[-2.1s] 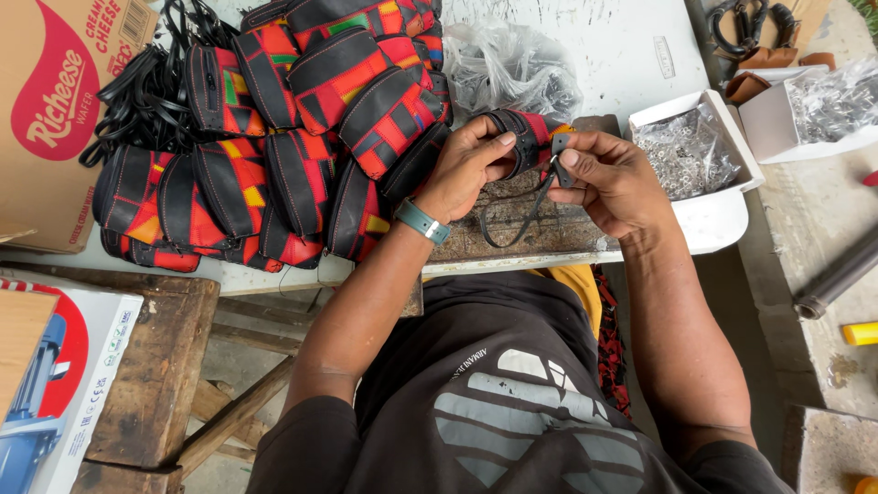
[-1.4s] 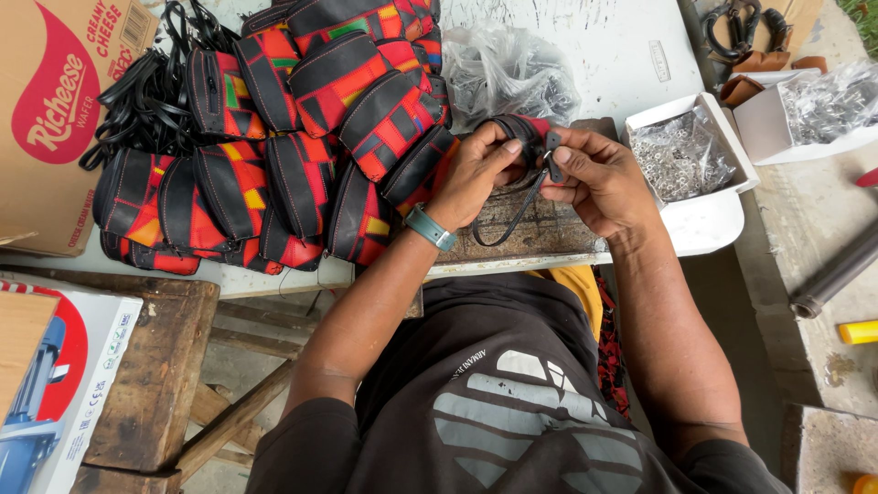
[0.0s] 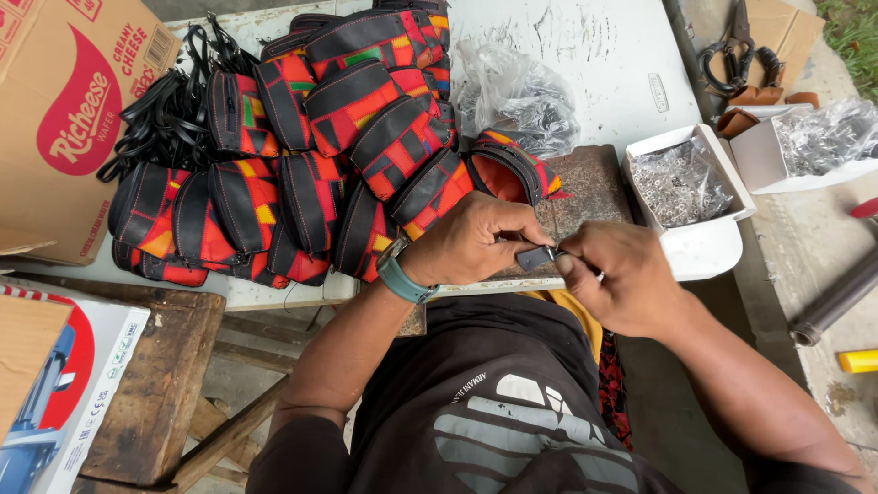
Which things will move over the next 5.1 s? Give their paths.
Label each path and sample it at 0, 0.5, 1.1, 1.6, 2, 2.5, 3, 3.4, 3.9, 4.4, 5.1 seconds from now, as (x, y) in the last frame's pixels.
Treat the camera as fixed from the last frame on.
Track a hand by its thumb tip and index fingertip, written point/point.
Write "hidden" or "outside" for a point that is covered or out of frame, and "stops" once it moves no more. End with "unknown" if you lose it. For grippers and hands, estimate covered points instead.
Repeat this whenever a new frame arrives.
black wrist strap loop with metal clasp: (565, 255) (566, 217) (531, 258) (538, 261) (531, 229) (534, 248) (535, 258) (559, 236) (550, 250) (526, 261) (546, 243)
small black leather tab: (536, 257) (559, 223) (578, 216) (560, 224) (531, 241) (535, 214) (517, 218) (529, 229) (534, 252) (544, 247) (556, 241)
left hand: (539, 254)/(541, 245) (557, 231)/(566, 207) (542, 225)/(555, 200) (536, 221)/(530, 214) (524, 214)/(523, 229) (535, 228)/(538, 201) (528, 232)/(527, 208) (537, 239)/(537, 216) (528, 259)/(542, 238) (533, 237)/(539, 218) (535, 253)/(529, 244)
right hand: (568, 261)/(579, 262) (574, 222)/(572, 229) (552, 240)/(562, 199) (537, 235)/(541, 209) (544, 243)/(539, 221) (545, 225)/(545, 206) (538, 235)/(534, 208) (559, 241)/(562, 221) (560, 251)/(559, 262) (557, 218)/(555, 227) (537, 255)/(538, 238)

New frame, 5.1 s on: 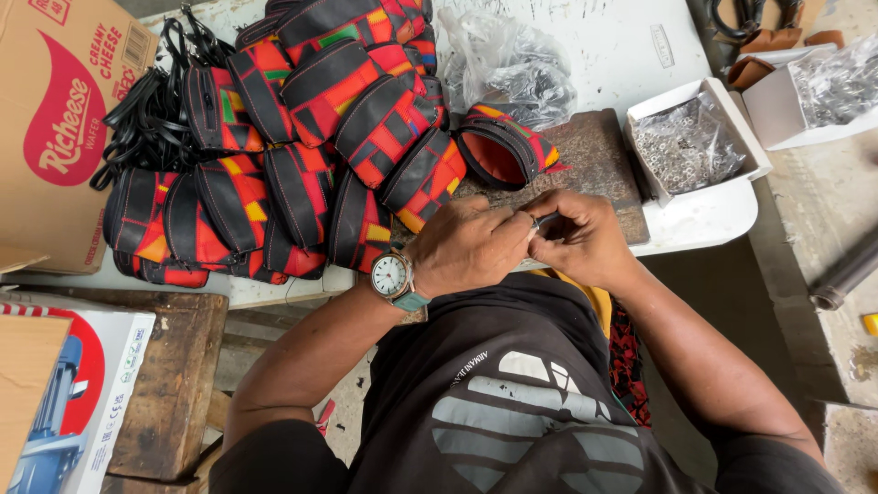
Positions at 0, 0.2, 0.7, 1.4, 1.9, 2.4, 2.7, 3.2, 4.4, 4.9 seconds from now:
black wrist strap loop with metal clasp: (536, 224) (522, 209) (507, 203) (528, 208) (536, 185) (540, 159) (509, 185) (461, 135) (465, 134) (502, 145)
small black leather tab: (546, 221) (530, 240) (499, 242) (529, 243) (517, 223) (505, 202) (498, 189) (518, 187) (530, 212) (537, 224)
left hand: (524, 235)/(516, 227) (515, 225)/(503, 230) (491, 224)/(491, 236) (510, 223)/(511, 222) (507, 207)/(514, 207) (500, 197)/(507, 191) (487, 194)/(490, 186) (505, 187)/(498, 180) (506, 206)/(503, 199) (526, 214)/(523, 210)
right hand: (529, 236)/(529, 218) (523, 246)/(528, 230) (508, 244)/(510, 232) (518, 243)/(520, 239) (513, 236)/(512, 219) (518, 204)/(515, 216) (518, 200)/(518, 208) (534, 193)/(527, 206) (539, 218)/(538, 210) (555, 216)/(546, 214)

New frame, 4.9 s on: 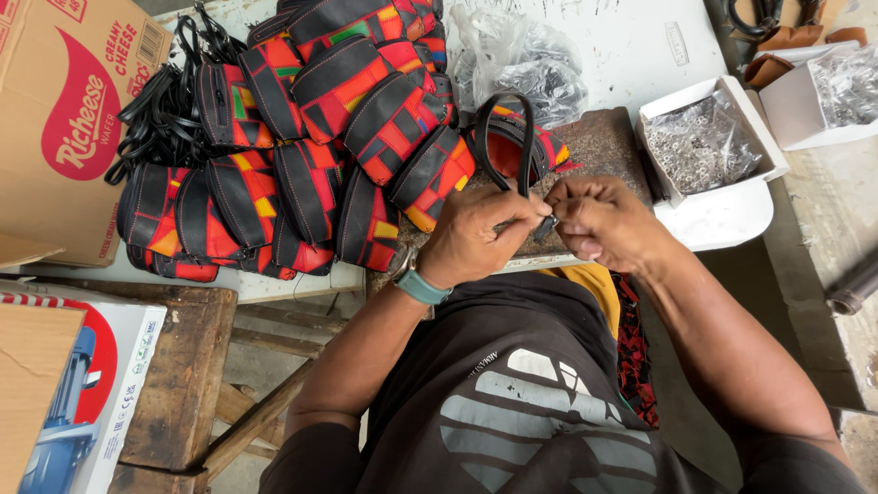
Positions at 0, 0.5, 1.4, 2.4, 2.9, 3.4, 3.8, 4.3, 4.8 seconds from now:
black wrist strap loop with metal clasp: (510, 145) (476, 140) (524, 284) (504, 422) (459, 421) (486, 417) (518, 383) (521, 372) (449, 352)
small black leather tab: (545, 226) (551, 176) hidden hidden (446, 349) (460, 342) (465, 315) (469, 302) (448, 316)
left hand: (534, 216)/(531, 212) (523, 180)/(525, 166) (525, 227)/(518, 213) (473, 408)/(483, 392) (402, 374)/(402, 355) (435, 352)/(430, 341) (449, 322)/(459, 328) (478, 314)/(479, 307) (450, 333)/(442, 320)
right hand: (564, 218)/(555, 216) (546, 197)/(545, 171) (544, 222)/(536, 214) (509, 409)/(488, 389) (442, 368)/(438, 333) (453, 359)/(456, 340) (477, 345)/(477, 334) (482, 326)/(467, 293) (515, 342)/(479, 308)

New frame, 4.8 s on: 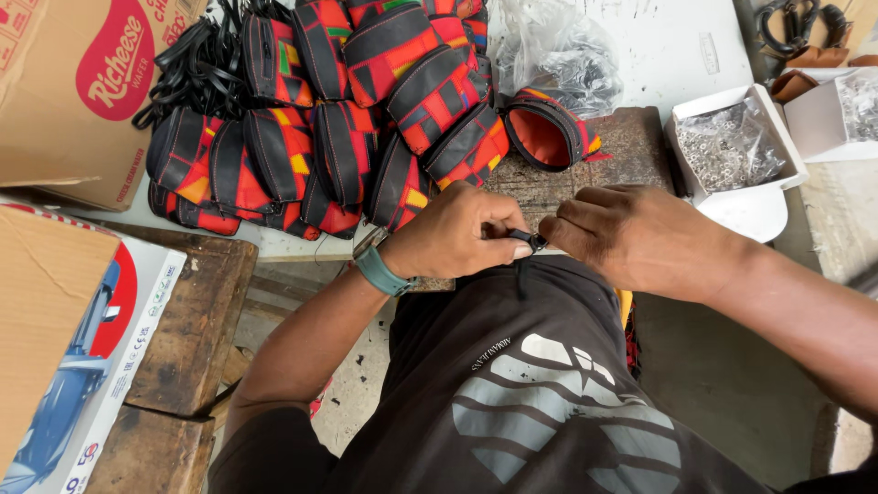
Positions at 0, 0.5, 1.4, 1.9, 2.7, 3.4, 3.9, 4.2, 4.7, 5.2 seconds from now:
red and black patterned zip pouch: (547, 129) (547, 129) (547, 129) (567, 119) (571, 133) (570, 123) (571, 115) (577, 106) (573, 108) (588, 103)
black wrist strap loop with metal clasp: (521, 269) (536, 233) (653, 203) (739, 174) (735, 104) (733, 121) (726, 127) (713, 102) (699, 76) (745, 45)
small black leather tab: (523, 237) (556, 178) (613, 157) (638, 147) (623, 138) (624, 123) (622, 118) (612, 107) (602, 107) (631, 95)
left hand: (524, 252)/(515, 242) (541, 192)/(534, 189) (588, 163)/(576, 178) (613, 113)/(604, 119) (611, 129)/(617, 118) (586, 120)/(599, 100) (573, 80)/(580, 94) (617, 127)/(607, 96) (592, 123)/(592, 104) (582, 10)/(618, 83)
right hand: (587, 261)/(559, 227) (578, 208)/(573, 182) (574, 188)/(582, 161) (650, 157)/(655, 147) (653, 125)/(645, 125) (634, 131)/(644, 118) (631, 124)/(639, 108) (627, 115)/(629, 105) (617, 107)/(619, 95) (648, 83)/(644, 75)

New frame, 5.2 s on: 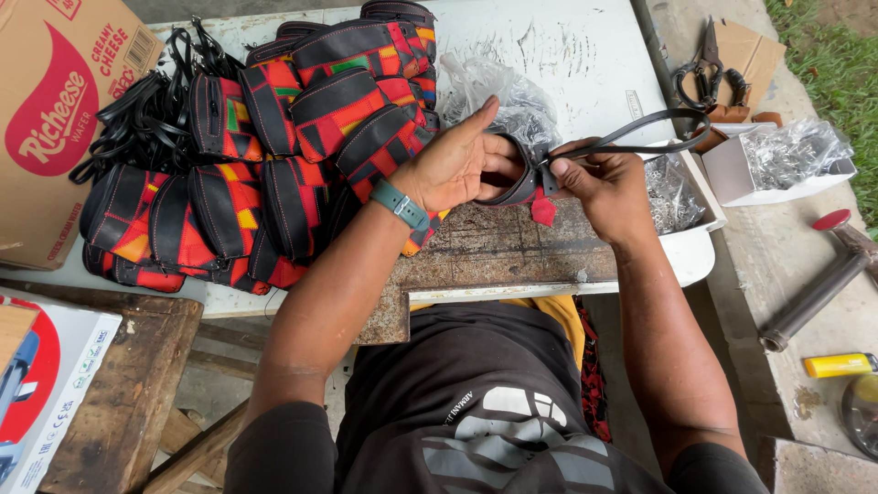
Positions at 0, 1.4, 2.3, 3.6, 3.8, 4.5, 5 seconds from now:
red and black patterned zip pouch: (514, 172) (528, 185) (571, 181) (525, 195) (513, 194) (494, 191) (484, 188)
black wrist strap loop with metal clasp: (637, 134) (653, 173) (808, 180) (680, 173) (631, 179) (616, 128) (596, 122)
small black leather tab: (545, 173) (567, 190) (655, 159) (562, 125) stops
left hand: (488, 101)/(532, 162) (552, 210)/(540, 194) (708, 124)/(683, 138) (501, 210)/(516, 199) (494, 211)/(507, 201) (468, 209)/(482, 193) (460, 207)/(472, 193)
right hand: (556, 165)/(554, 156) (581, 182)/(579, 174) (691, 166)/(704, 178) (602, 190)/(606, 182) (579, 189)/(581, 180) (566, 168)/(567, 172) (546, 167)/(549, 166)

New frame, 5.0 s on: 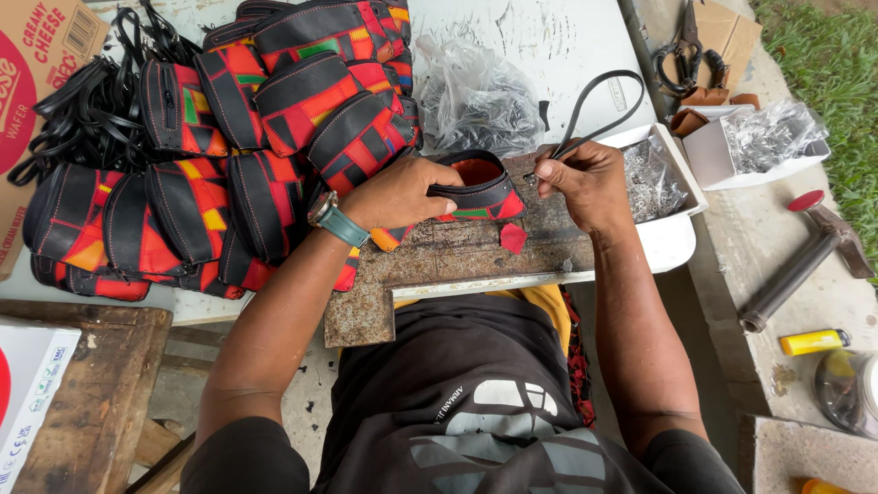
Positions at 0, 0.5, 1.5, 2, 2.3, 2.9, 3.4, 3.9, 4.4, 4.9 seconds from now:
red and black patterned zip pouch: (476, 188) (478, 186) (493, 195) (492, 197) (494, 202) (487, 205) (502, 198) (503, 199) (501, 201) (497, 194)
black wrist strap loop with metal clasp: (593, 115) (587, 113) (596, 137) (590, 144) (580, 137) (538, 123) (545, 117) (542, 120) (535, 118) (541, 107)
left hand: (451, 208)/(463, 192) (453, 209)/(463, 193) (494, 222)/(501, 196) (511, 217)/(497, 202) (522, 205)/(498, 210) (528, 212)/(505, 219) (545, 203)/(525, 207) (548, 206)/(529, 209) (532, 218)/(529, 194) (514, 208)/(515, 196)
right hand: (540, 164)/(543, 163) (531, 161)/(532, 164) (525, 182)/(529, 176) (521, 188)/(523, 184) (527, 183)/(528, 186) (526, 157)/(528, 161) (544, 142)/(536, 146) (546, 143)/(534, 144) (536, 141)/(528, 142) (538, 132)/(531, 137)

